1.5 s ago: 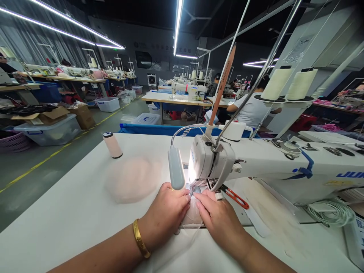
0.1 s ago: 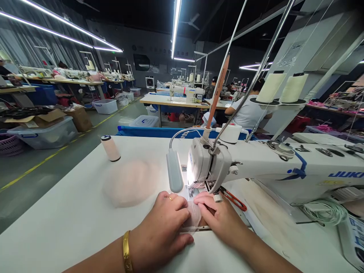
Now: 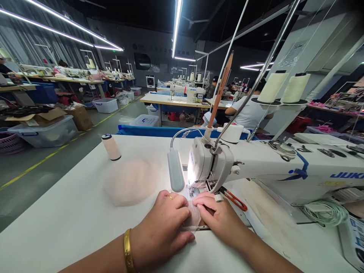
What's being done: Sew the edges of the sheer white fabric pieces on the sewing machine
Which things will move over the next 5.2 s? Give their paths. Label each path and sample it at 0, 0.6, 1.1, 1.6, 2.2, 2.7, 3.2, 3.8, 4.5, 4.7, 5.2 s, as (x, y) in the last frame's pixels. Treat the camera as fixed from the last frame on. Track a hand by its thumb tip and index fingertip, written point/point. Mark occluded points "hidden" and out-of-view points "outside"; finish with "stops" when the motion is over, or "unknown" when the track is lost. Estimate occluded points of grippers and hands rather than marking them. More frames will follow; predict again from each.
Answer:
sheer white fabric piece: (193, 213) (195, 213) (195, 212) (190, 212) (191, 213) (191, 212) (194, 216) (191, 199) (193, 211) (192, 211) (192, 203)
orange thread snips: (235, 200) (226, 202) (219, 204) (200, 201) (197, 200) (196, 199) hidden hidden hidden hidden hidden
left hand: (190, 237)/(185, 228) (188, 220)/(189, 223) (189, 207)/(192, 214) (186, 195)/(184, 206) (186, 194)/(186, 205) (186, 193)/(184, 204) (184, 235)/(186, 228) (183, 201)/(189, 208) (184, 213)/(187, 226) (182, 213)/(185, 225) (184, 206)/(186, 217)
right hand: (200, 204)/(192, 208) (224, 195)/(220, 194) (223, 198)/(226, 208) (203, 202)/(203, 208) (204, 199)/(201, 206) (204, 199)/(202, 207) (204, 216)/(194, 216) (203, 196)/(199, 207) (208, 216)/(198, 222) (208, 214)/(197, 220) (209, 209)/(195, 208)

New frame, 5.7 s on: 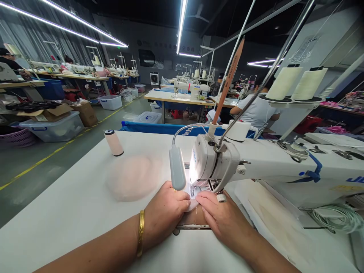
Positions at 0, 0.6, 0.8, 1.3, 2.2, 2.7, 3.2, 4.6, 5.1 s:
sheer white fabric piece: (193, 202) (192, 197) (192, 200) (200, 204) (195, 201) (197, 201) (197, 202) (192, 207) (194, 207)
left hand: (184, 203)/(187, 214) (190, 204)/(186, 205) (190, 197)/(181, 201) (173, 198)/(173, 204) (192, 205)/(187, 210) (189, 200)/(190, 209) (188, 203)/(187, 207) (186, 204)/(191, 213) (188, 207)/(192, 215)
right hand: (211, 207)/(196, 203) (211, 200)/(197, 196) (218, 194)/(209, 196) (228, 194)/(218, 197) (197, 207)/(195, 209) (198, 204)/(201, 213) (197, 205)/(200, 213) (203, 208)/(197, 214) unknown

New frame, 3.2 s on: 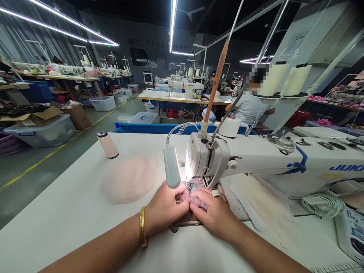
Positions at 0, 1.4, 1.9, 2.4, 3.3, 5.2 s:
sheer white fabric piece: (194, 199) (190, 205) (191, 204) (192, 204) (192, 199) (191, 189)
left hand: (185, 201)/(184, 205) (183, 202)/(188, 211) (185, 205)/(189, 213) (186, 206)/(190, 213) (185, 205)/(191, 211) (182, 195)/(187, 202)

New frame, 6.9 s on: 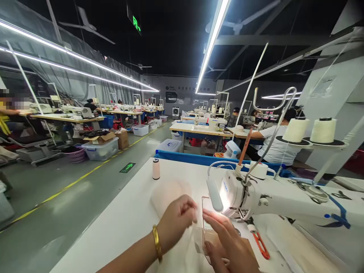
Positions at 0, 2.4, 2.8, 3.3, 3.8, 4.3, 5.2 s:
sheer white fabric piece: hidden (262, 260) (244, 272) (231, 266) (246, 272) (229, 252) (230, 253)
left hand: (198, 215)/(196, 213) (215, 246)/(221, 239) outside (216, 235)/(206, 235) (237, 257)/(225, 249) (229, 249)/(219, 241) (235, 242)/(224, 241)
right hand: (208, 242)/(204, 217) outside/(266, 262) outside/(248, 249) outside/(240, 270) outside (229, 239)/(230, 243) (232, 240)/(233, 249)

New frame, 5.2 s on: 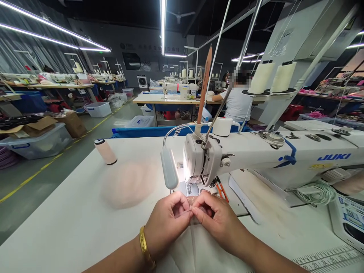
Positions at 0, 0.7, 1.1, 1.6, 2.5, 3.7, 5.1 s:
sheer white fabric piece: (192, 222) (192, 226) (191, 221) (194, 214) (194, 212) (194, 215) (194, 205)
left hand: (197, 211)/(186, 213) (194, 215)/(186, 213) (193, 210)/(184, 217) (189, 205)/(190, 215) (193, 244)/(195, 208) (195, 215)/(193, 226) (186, 209)/(189, 218)
right hand: (194, 209)/(196, 216) (194, 208)/(196, 218) (195, 207)/(198, 215) (198, 201)/(195, 202) (198, 211)/(195, 205) (197, 222)/(207, 230) (197, 225)/(199, 222)

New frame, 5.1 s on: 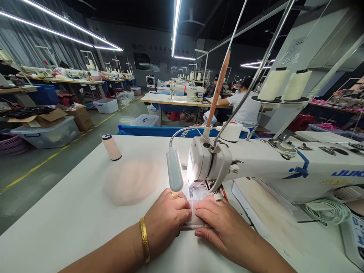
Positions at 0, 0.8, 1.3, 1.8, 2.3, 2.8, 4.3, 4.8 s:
sheer white fabric piece: (195, 209) (195, 206) (194, 206) (194, 207) (194, 203) (194, 201) (178, 205) (184, 217)
left hand: (186, 212)/(189, 222) (187, 211)/(188, 218) (187, 211)/(188, 217) (185, 207)/(187, 215) (184, 202)/(187, 209) (184, 198)/(187, 206) (146, 224)/(149, 233) unknown
right hand: (197, 230)/(199, 227) (198, 223)/(197, 224) (199, 221)/(196, 222) (199, 218)/(194, 218) (199, 210)/(193, 209) (200, 206)/(192, 200) (199, 208)/(192, 210) (181, 270)/(166, 263)

